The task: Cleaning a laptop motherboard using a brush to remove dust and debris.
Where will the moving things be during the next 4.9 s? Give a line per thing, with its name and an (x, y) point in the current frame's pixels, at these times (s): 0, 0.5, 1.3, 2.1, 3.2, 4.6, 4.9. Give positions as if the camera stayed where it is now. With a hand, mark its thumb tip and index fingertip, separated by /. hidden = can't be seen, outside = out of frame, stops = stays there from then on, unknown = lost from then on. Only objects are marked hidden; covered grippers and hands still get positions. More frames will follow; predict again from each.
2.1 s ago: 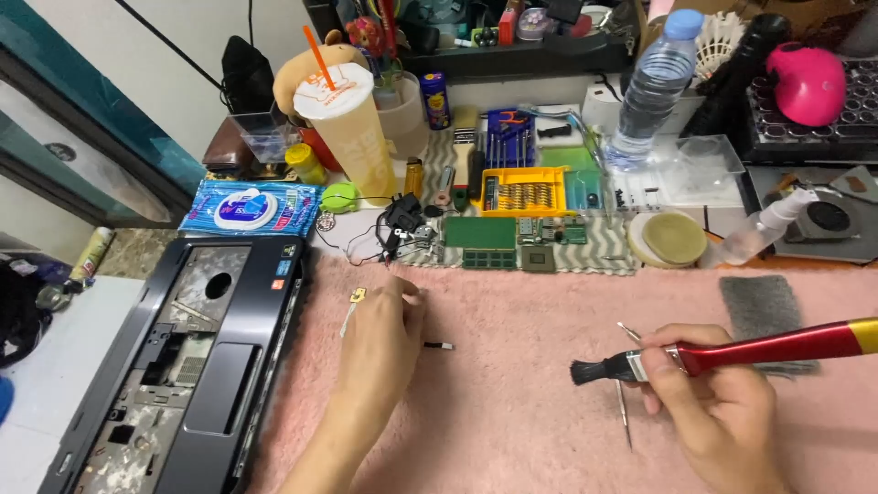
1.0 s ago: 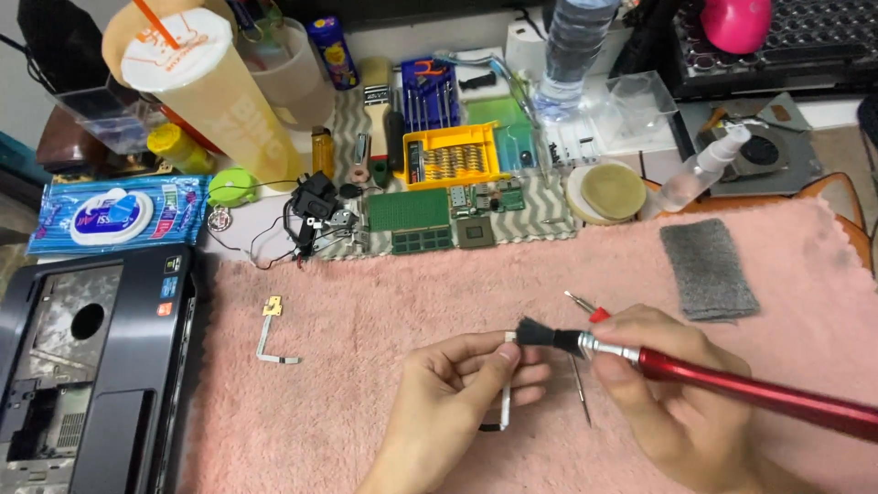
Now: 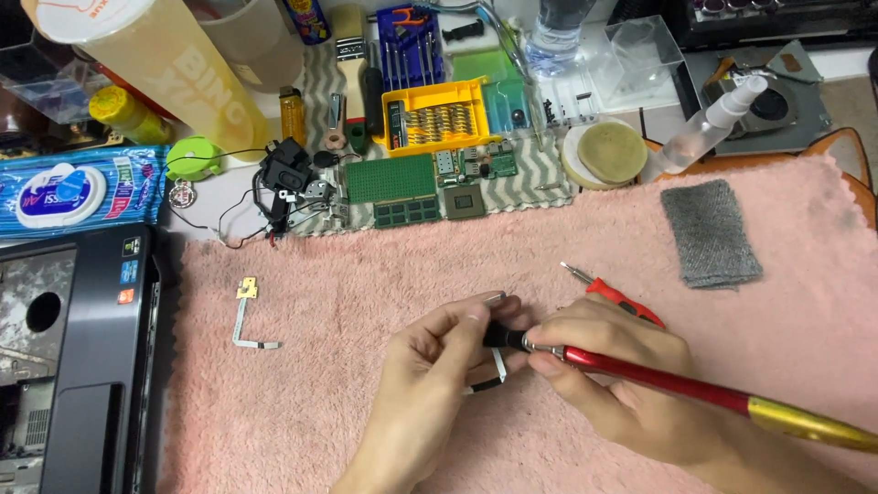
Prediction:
red and gold handled brush: (658, 380) (660, 387) (634, 417) (616, 444) (546, 394) (633, 298) (629, 302)
white ribbon cable with blue tip and black band: (499, 365) (469, 346) (475, 351) (456, 369) (422, 492) (601, 417) (594, 413)
left hand: (480, 312)/(511, 302) (447, 296)/(467, 293) (386, 290)/(475, 261) (399, 294)/(488, 263) outside/(502, 453) (542, 370)/(549, 350) (535, 363)/(541, 346)
right hand: (540, 365)/(535, 338) (557, 377)/(552, 349) (538, 402)/(536, 374) (537, 461)/(523, 429) (492, 450)/(492, 476) (558, 336)/(562, 360) (563, 342)/(538, 330)

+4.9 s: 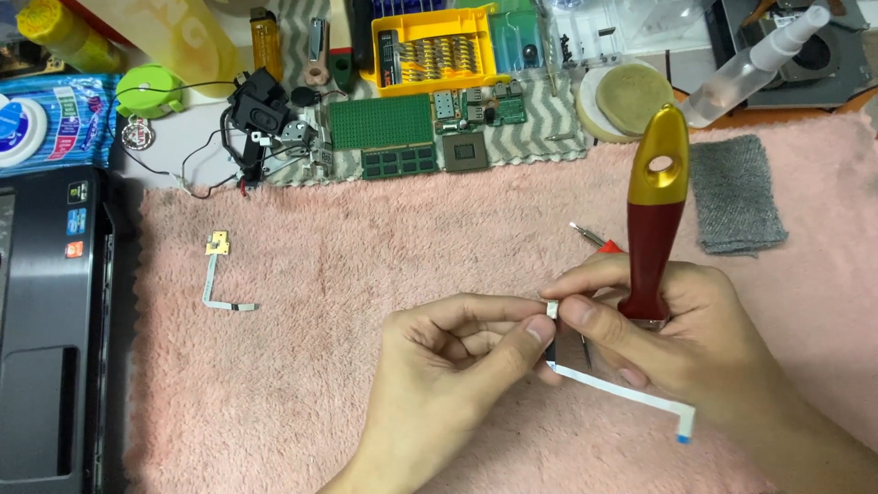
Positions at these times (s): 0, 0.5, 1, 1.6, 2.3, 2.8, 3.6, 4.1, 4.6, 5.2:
red and gold handled brush: (648, 268) (646, 258) (623, 293) (632, 271) (626, 284) (624, 283) (566, 283) (553, 276) stops
white ribbon cable with blue tip and black band: (604, 387) (618, 381) (644, 406) (557, 323) (557, 341) (556, 339) (545, 315) (553, 314) (546, 306) (545, 292)
left hand: (543, 333)/(549, 314) (545, 340)/(553, 314) (546, 333)/(542, 330) (546, 329)/(555, 315) (548, 341)/(554, 340) (549, 342)/(551, 341) (503, 292)/(511, 284) (541, 318)/(553, 301) (539, 317)/(534, 307) (522, 328)/(526, 293)
right hand: (571, 310)/(543, 297) (569, 313)/(552, 300) (544, 367)/(547, 357) (560, 340)/(565, 349) (558, 362)/(572, 368) (559, 358)/(570, 367) (557, 298)/(539, 246) (550, 331)/(542, 317) (550, 333)/(541, 308) (540, 317)/(542, 299)

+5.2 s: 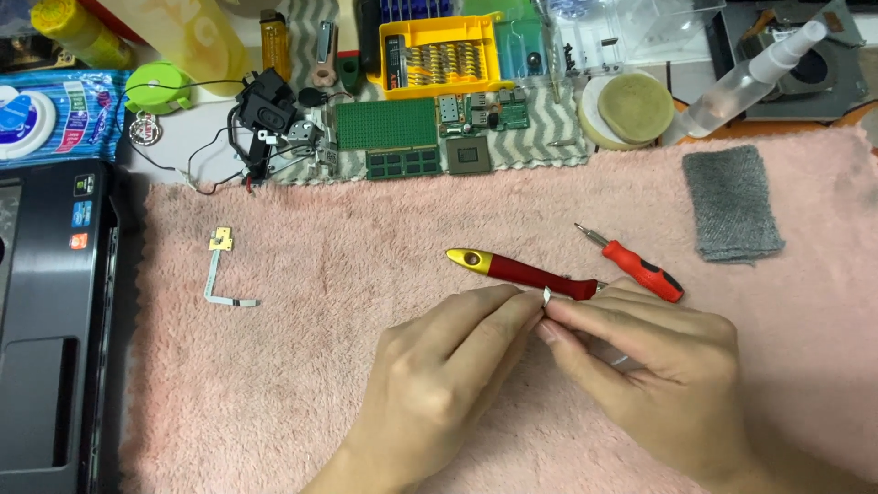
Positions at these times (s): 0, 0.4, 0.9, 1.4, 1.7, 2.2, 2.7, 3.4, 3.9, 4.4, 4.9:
white ribbon cable with blue tip and black band: (547, 298) (543, 302) (537, 306) (546, 317) (552, 315) (553, 320) (552, 333) (544, 336) (550, 338) (554, 363) (550, 349)
left hand: (524, 333)/(529, 299) (509, 334)/(528, 301) (535, 326)/(519, 317) (544, 330)/(527, 322) (540, 323)/(537, 320) (550, 329)/(534, 326) (543, 331)/(549, 316) (537, 322)/(545, 335) (541, 334)/(545, 339) (533, 337)/(550, 338) (540, 339)/(536, 344)
right hand: (542, 322)/(545, 305) (541, 328)/(542, 305) (540, 326)/(537, 315) (552, 327)/(547, 316) (560, 321)/(555, 318) (552, 328)/(559, 340) (562, 332)/(564, 340) (553, 334)/(552, 342) (554, 332)/(551, 341) (560, 343)/(559, 354) (554, 337)/(556, 342)

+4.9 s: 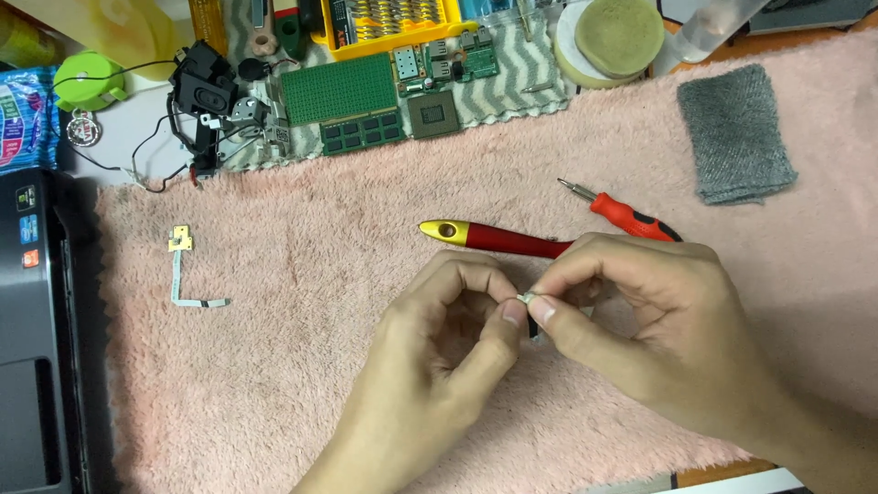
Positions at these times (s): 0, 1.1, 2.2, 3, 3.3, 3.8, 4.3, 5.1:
white ribbon cable with blue tip and black band: (531, 321) (537, 318) (535, 334) (554, 371) (526, 352) (519, 309) (513, 313) (535, 290)
left hand: (520, 311)/(517, 317) (511, 298)/(533, 284) (530, 326)/(540, 306) (523, 325)/(533, 304) (521, 313)/(525, 293) (500, 293)/(504, 282) (492, 293)/(504, 297) (522, 300)/(525, 286)
right hand: (533, 308)/(536, 314) (550, 310)/(539, 313) (545, 323)/(538, 327) (549, 326)/(541, 323) (545, 336)/(537, 319) (534, 342)/(514, 293) (521, 338)/(518, 307) (547, 307)/(534, 308)

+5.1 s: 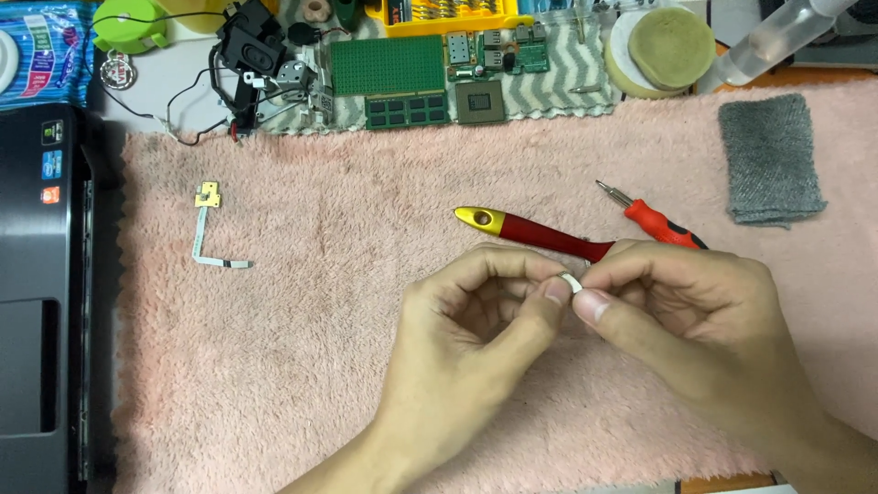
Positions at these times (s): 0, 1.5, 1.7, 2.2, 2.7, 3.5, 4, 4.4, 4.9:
white ribbon cable with blue tip and black band: (573, 285) (582, 309) (584, 315) (602, 297) (555, 300) (565, 292) (578, 305) (582, 295) (584, 319)
left hand: (564, 292)/(567, 279) (573, 321)/(566, 312) (567, 312)/(562, 320) (565, 281)/(544, 296) (521, 275)/(520, 292) (549, 292)/(553, 292) (551, 292)/(553, 295) (568, 306)/(562, 309) (562, 304)/(562, 313)
right hand: (580, 304)/(567, 304) (578, 325)/(580, 335) (577, 330)/(580, 341) (570, 298)/(575, 305) (548, 318)/(536, 298) (559, 324)/(546, 306) (584, 316)/(573, 302) (578, 307)/(575, 282) (577, 302)/(565, 290)

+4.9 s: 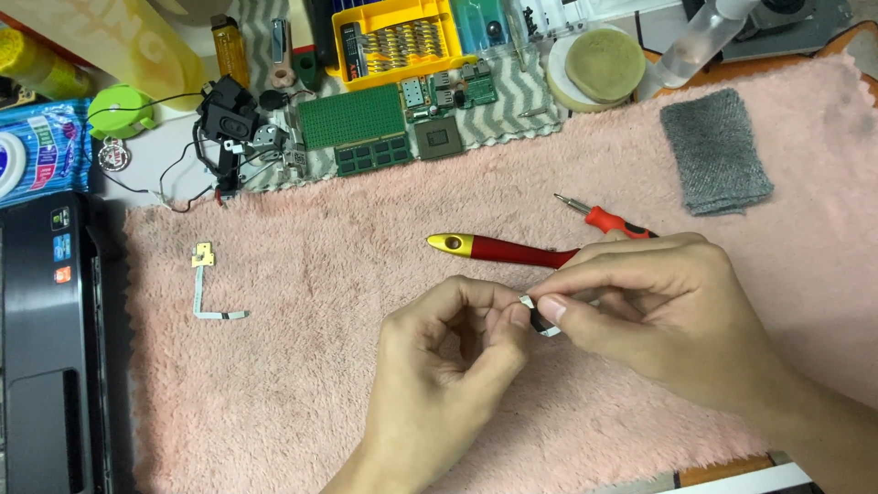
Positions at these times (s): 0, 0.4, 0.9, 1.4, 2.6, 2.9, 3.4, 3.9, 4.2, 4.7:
red and gold handled brush: (540, 255) (540, 255) (540, 255) (540, 255) (540, 255) (540, 255) (535, 254) (581, 231) (720, 184) (693, 230)
white ribbon cable with blue tip and black band: (543, 328) (551, 340) (556, 346) (548, 344) (275, 148) stops
small yellow board with L-shaped ribbon cable: (199, 277) (199, 277) (199, 277) (199, 277) (199, 277) (199, 277) (199, 269) (357, 257) (465, 265) (488, 282)
left hand: (528, 316)/(530, 323) (534, 320)/(538, 321) (528, 317)/(531, 324) (541, 328)/(540, 315) (274, 101)/(250, 83) (172, 110)/(171, 96) (195, 261)/(194, 256) (366, 254)/(371, 228) (471, 278)/(463, 235) (489, 293)/(477, 240)
right hand: (542, 311)/(530, 302) (547, 317)/(543, 309) (553, 319)/(548, 314) (556, 296)/(552, 296) (550, 254)/(537, 238) (563, 251)/(549, 231) (548, 279)/(537, 251) (577, 260)/(549, 198) (748, 171)/(725, 181) (642, 229)/(656, 209)

